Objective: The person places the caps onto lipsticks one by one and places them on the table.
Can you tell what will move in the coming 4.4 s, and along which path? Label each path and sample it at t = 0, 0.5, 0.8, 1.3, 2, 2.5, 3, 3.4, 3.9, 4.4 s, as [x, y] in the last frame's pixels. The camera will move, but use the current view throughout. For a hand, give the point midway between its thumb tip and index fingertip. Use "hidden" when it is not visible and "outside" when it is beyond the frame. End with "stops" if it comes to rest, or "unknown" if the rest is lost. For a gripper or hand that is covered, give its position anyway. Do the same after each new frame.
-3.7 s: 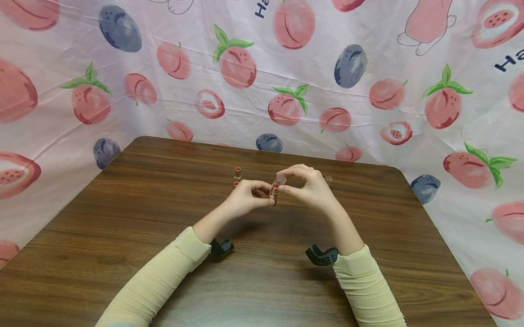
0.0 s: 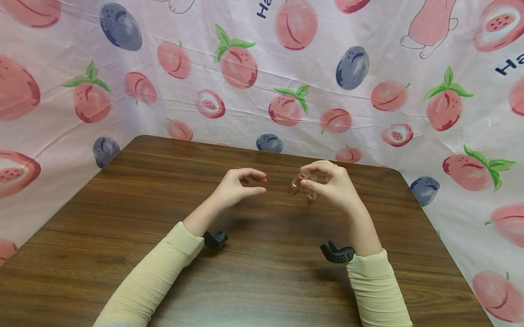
gold lipstick with red tip: [297, 183] [305, 182] [308, 181] [319, 184] [328, 186] [331, 187] [332, 188] [330, 189] [327, 193] [325, 196]
clear lipstick cap: [301, 178] [310, 177] [313, 176] [324, 179] [333, 181] [336, 181] [336, 183] [335, 184] [331, 189] [329, 191]
left hand: [257, 183] [243, 170] [239, 168] [232, 173] [231, 181] [230, 184] [230, 187] [232, 189] [231, 192] [229, 193]
right hand: [293, 178] [302, 176] [306, 176] [316, 178] [325, 180] [327, 180] [327, 181] [325, 183] [322, 186] [320, 190]

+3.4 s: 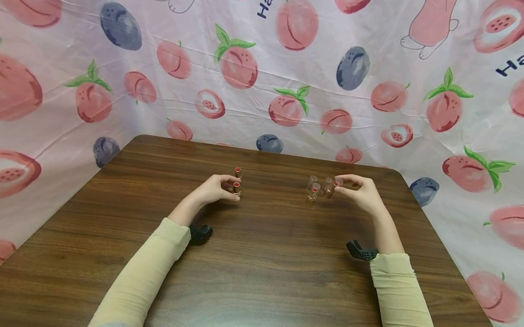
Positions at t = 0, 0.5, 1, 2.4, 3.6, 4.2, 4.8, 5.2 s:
clear lipstick cap: [335, 184] [331, 189] [329, 191] stops
gold lipstick with red tip: [237, 190] [237, 190] [237, 190] [237, 189] [244, 185] [250, 184] [256, 185] [261, 187]
left hand: [232, 189] [231, 192] [229, 193] [230, 194] [237, 191] [243, 192] [249, 194] [253, 196]
right hand: [325, 183] [322, 187] [320, 190] [318, 191] [321, 188] [328, 182] [326, 180] [323, 181]

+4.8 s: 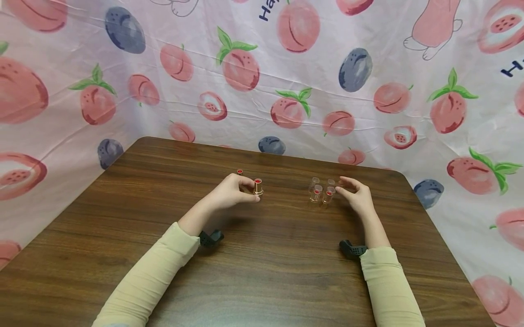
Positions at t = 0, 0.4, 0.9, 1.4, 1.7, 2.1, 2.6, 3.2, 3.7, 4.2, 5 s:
gold lipstick with red tip: [258, 187] [263, 189] [265, 191] [266, 192] [268, 193] [269, 195] [269, 195] [268, 193] [270, 195] stops
clear lipstick cap: [331, 183] [331, 183] [331, 183] [331, 184] [330, 183] [332, 180] [334, 172] [332, 166] [329, 163] [324, 164] [310, 171]
left hand: [251, 196] [255, 198] [257, 201] [258, 202] [259, 202] [260, 204] stops
right hand: [328, 182] [325, 183] [322, 184] [321, 184] [321, 183] [325, 178] [328, 169] [327, 162] [325, 160] [320, 161] [306, 168]

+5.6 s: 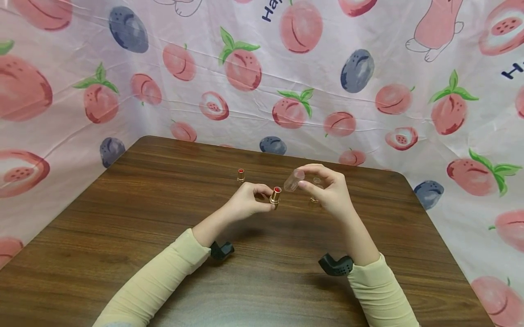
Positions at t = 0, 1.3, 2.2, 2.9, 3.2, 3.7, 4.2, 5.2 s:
gold lipstick with red tip: [276, 196] [276, 199] [276, 198] [276, 199] [276, 199] [279, 199] [286, 193] [315, 172]
clear lipstick cap: [294, 181] [281, 190] [280, 190] [280, 192] [280, 192] [281, 191] [292, 184] [320, 167]
left hand: [267, 203] [268, 205] [268, 204] [267, 205] [267, 206] [269, 203] [266, 201] [249, 188]
right hand: [290, 178] [275, 186] [273, 189] [271, 191] [272, 192] [274, 191] [285, 182] [314, 165]

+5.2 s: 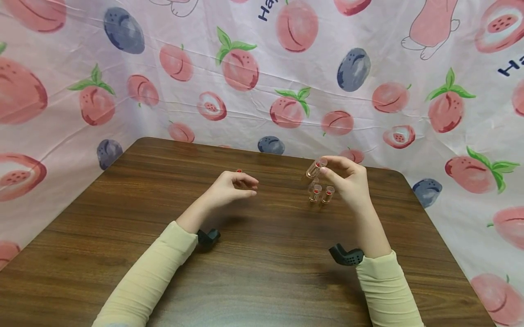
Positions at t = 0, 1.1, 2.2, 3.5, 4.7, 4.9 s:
gold lipstick with red tip: [313, 172] [332, 165] [333, 177] [327, 186] stops
clear lipstick cap: [318, 166] [338, 161] [336, 171] [330, 182] stops
left hand: [248, 189] [230, 170] [226, 175] [230, 181] stops
right hand: [312, 165] [333, 159] [331, 169] [323, 180] stops

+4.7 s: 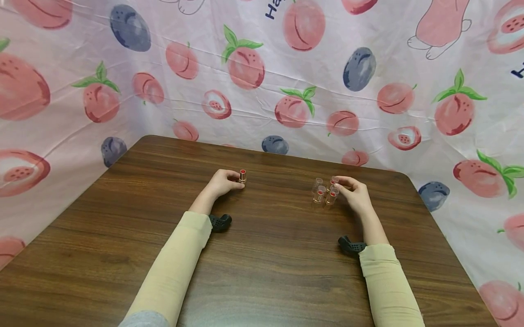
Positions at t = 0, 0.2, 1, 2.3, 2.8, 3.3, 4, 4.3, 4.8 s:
gold lipstick with red tip: [242, 176] [242, 175] [244, 173] [254, 173] [255, 175] stops
left hand: [234, 181] [234, 181] [237, 179] [246, 181] [247, 183] stops
right hand: [325, 181] [325, 181] [325, 182] [324, 166] [311, 168] [305, 174] [304, 179] stops

